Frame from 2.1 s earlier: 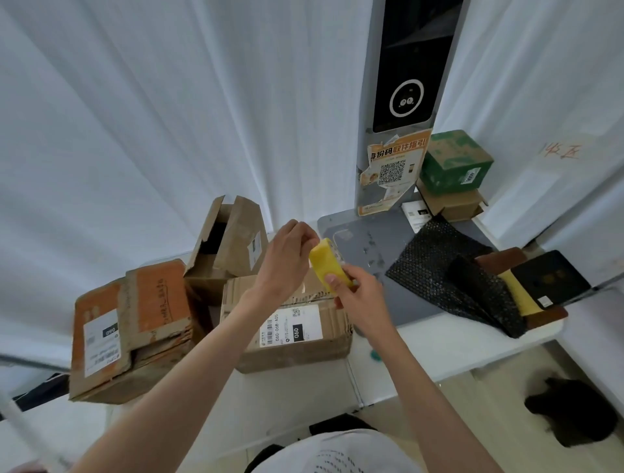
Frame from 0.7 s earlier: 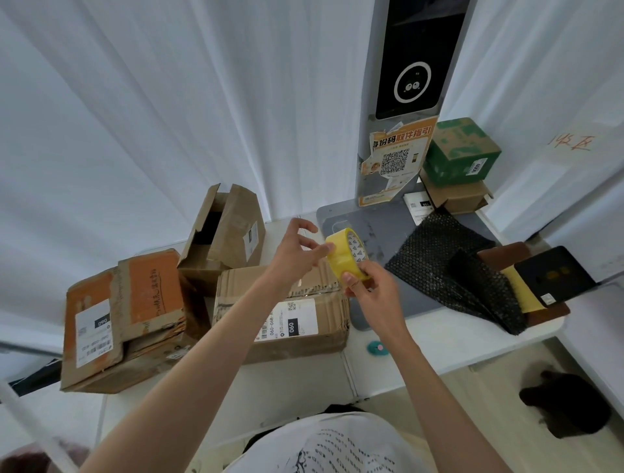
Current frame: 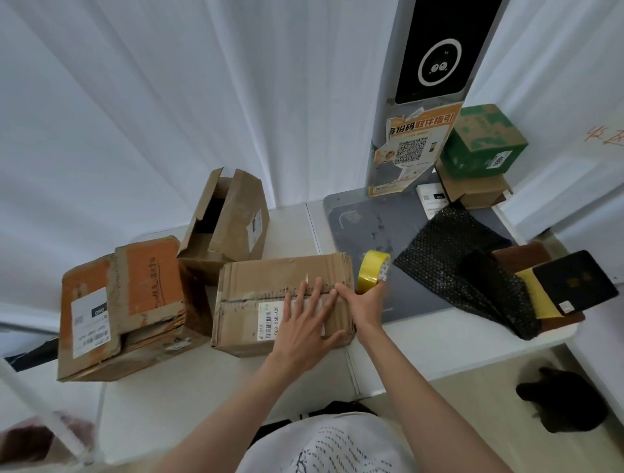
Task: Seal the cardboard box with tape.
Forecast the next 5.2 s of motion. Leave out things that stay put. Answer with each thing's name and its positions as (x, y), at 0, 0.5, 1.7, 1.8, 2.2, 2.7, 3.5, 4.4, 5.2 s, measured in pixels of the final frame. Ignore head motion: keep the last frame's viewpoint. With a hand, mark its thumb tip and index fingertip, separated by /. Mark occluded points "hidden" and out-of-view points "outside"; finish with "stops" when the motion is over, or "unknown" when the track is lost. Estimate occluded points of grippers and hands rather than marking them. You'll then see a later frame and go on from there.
yellow tape roll: (373, 270) (372, 269) (358, 257) (357, 257) (364, 235) (277, 238) (249, 306) (284, 405) (284, 399)
left hand: (346, 330)/(332, 286) (243, 296)/(202, 288) (207, 295)/(219, 306) (208, 294)/(218, 304) (235, 303)/(214, 304) (256, 227)/(259, 225) (230, 242)/(227, 242) (254, 280)/(250, 280) (256, 283)/(254, 282)
right hand: (336, 284)/(367, 276) (339, 284)/(363, 280) (338, 269)/(350, 270) (338, 269)/(349, 270) (355, 250)/(357, 246) (278, 264)/(282, 261) (246, 313)/(241, 314) (278, 388)/(275, 396) (278, 384)/(276, 395)

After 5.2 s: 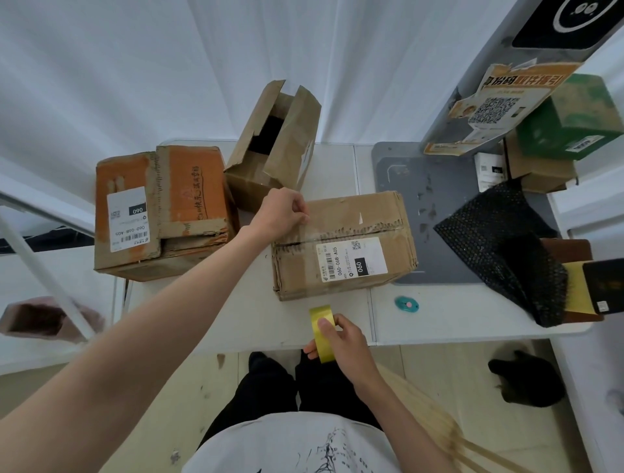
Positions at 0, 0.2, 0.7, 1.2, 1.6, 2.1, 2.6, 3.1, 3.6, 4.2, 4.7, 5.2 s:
yellow tape roll: (324, 333) (323, 330) (321, 325) (320, 321) (319, 320) (320, 321) (362, 335) (348, 294) (351, 287) (308, 290) (322, 287) (358, 291)
closed brown cardboard box with white label: (342, 244) (342, 243) (342, 241) (342, 241) (343, 240) (343, 242) (336, 262) (321, 252) (328, 253) (323, 267) (328, 264) (330, 266)
left hand: (308, 217)/(307, 216) (308, 217)/(306, 217) (328, 267)/(325, 229) (315, 290)/(317, 214) (304, 290)/(319, 210) (306, 287)/(319, 211) (331, 315)/(302, 242) (312, 285)/(274, 247) (313, 292)/(278, 258) (282, 301)/(271, 288) (281, 267)/(282, 263) (284, 268)/(284, 264)
right hand: (321, 318)/(316, 327) (320, 316)/(315, 325) (319, 315)/(313, 324) (317, 312)/(311, 320) (317, 311)/(310, 320) (319, 311)/(312, 322) (364, 316)/(376, 346) (344, 276)/(349, 295) (341, 271)/(352, 291) (286, 282)/(312, 277) (320, 293)/(337, 278) (378, 298)/(367, 278)

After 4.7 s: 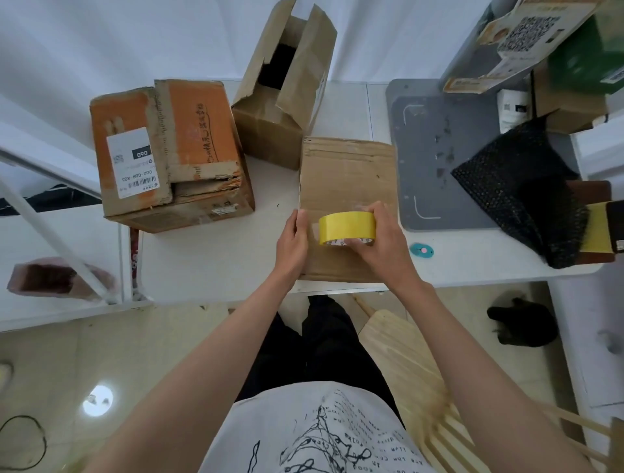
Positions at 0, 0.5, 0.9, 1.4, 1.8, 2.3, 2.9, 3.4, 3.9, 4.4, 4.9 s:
yellow tape roll: (346, 228) (382, 232) (413, 236) (420, 235) (423, 239) (425, 240) (417, 244) (419, 244) (422, 247) (419, 245) (413, 241)
left hand: (301, 210)/(298, 209) (303, 212)/(300, 210) (305, 212)/(303, 211) (305, 213)/(305, 211) (305, 213)/(305, 211) (307, 213)/(306, 212) (368, 227)/(355, 194) (412, 256)/(407, 213) (354, 224)/(317, 193) (347, 225)/(313, 192) (320, 224)/(297, 197)
right hand: (343, 235)/(362, 218) (403, 238)/(392, 217) (436, 240)/(423, 222) (445, 246)/(432, 222) (443, 245)/(433, 226) (443, 245)/(435, 229) (430, 248)/(422, 233) (433, 244)/(425, 227) (400, 237)/(388, 236) (402, 232)/(379, 236) (405, 248)/(399, 241)

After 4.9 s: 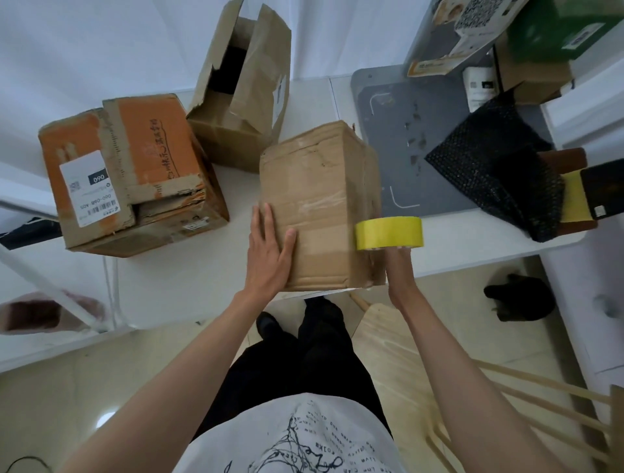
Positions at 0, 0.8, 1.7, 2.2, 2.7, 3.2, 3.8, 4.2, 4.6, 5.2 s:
yellow tape roll: (389, 233) (305, 233) (397, 222) (402, 224) (423, 215) (414, 219) (402, 227) (397, 230) (397, 230) (393, 226)
left hand: (291, 228)/(266, 203) (309, 276)/(285, 214) (284, 241)/(287, 218) (287, 240)/(292, 221) (288, 240)/(293, 220) (290, 240)/(294, 222) (353, 223)/(335, 188) (355, 223)/(333, 186) (351, 221)/(329, 185) (321, 214)/(316, 188)
right hand: (381, 241)/(375, 235) (315, 234)/(325, 237) (396, 237)/(400, 225) (418, 222)/(408, 205) (437, 224)/(432, 202) (432, 226)/(426, 206) (412, 235)/(407, 216) (382, 241)/(380, 232) (373, 230)/(351, 231) (365, 228)/(346, 232)

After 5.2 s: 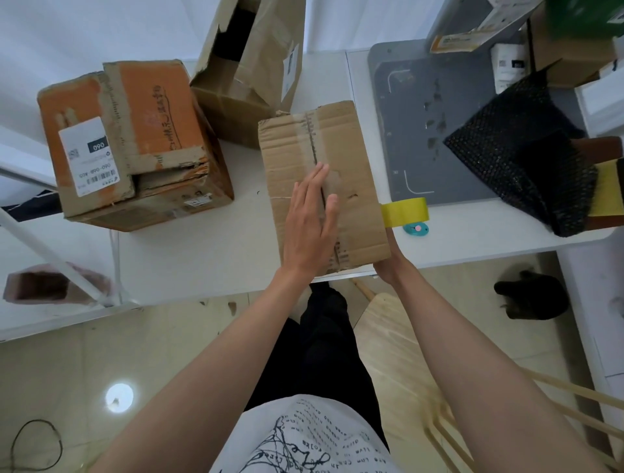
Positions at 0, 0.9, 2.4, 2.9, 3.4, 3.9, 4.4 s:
yellow tape roll: (405, 213) (361, 206) (349, 215) (394, 212) (390, 216) stops
closed brown cardboard box with white label: (324, 188) (310, 193) (300, 199) (300, 197) (299, 194) stops
left hand: (329, 193)/(324, 166) (298, 217)/(287, 186) (282, 252)/(258, 205) (282, 252)/(258, 205) (282, 251)/(257, 204) (262, 226)/(260, 206) (335, 209)/(317, 173)
right hand: (375, 213)/(354, 216) (359, 216)/(368, 226) (374, 223)/(368, 209) (419, 222)/(410, 198) (413, 227)/(404, 203) (405, 230)/(397, 210) (400, 226)/(401, 207)

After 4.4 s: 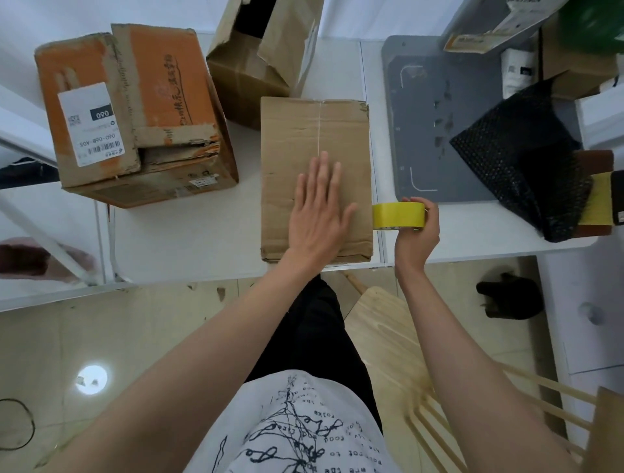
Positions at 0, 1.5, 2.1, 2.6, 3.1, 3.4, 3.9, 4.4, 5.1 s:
yellow tape roll: (399, 216) (399, 214) (385, 205) (312, 192) (268, 207) (338, 196) (378, 187) (392, 192) (377, 200)
closed brown cardboard box with white label: (316, 179) (312, 177) (299, 171) (305, 164) (285, 172) (285, 176) (288, 173) (296, 168) (296, 169)
left hand: (349, 200)/(332, 161) (374, 238)/(383, 191) (358, 234)/(355, 171) (304, 219)/(289, 162) (273, 233)/(250, 178) (271, 234)/(249, 179) (271, 233)/(252, 176) (270, 196)/(258, 180) (339, 205)/(315, 162)
right hand: (408, 221)/(411, 202) (366, 215)/(353, 200) (366, 210)/(352, 207) (320, 198)/(333, 204) (288, 212)/(294, 199) (362, 195)/(368, 188) (405, 195)/(396, 169) (419, 195)/(407, 179) (396, 200)/(388, 187)

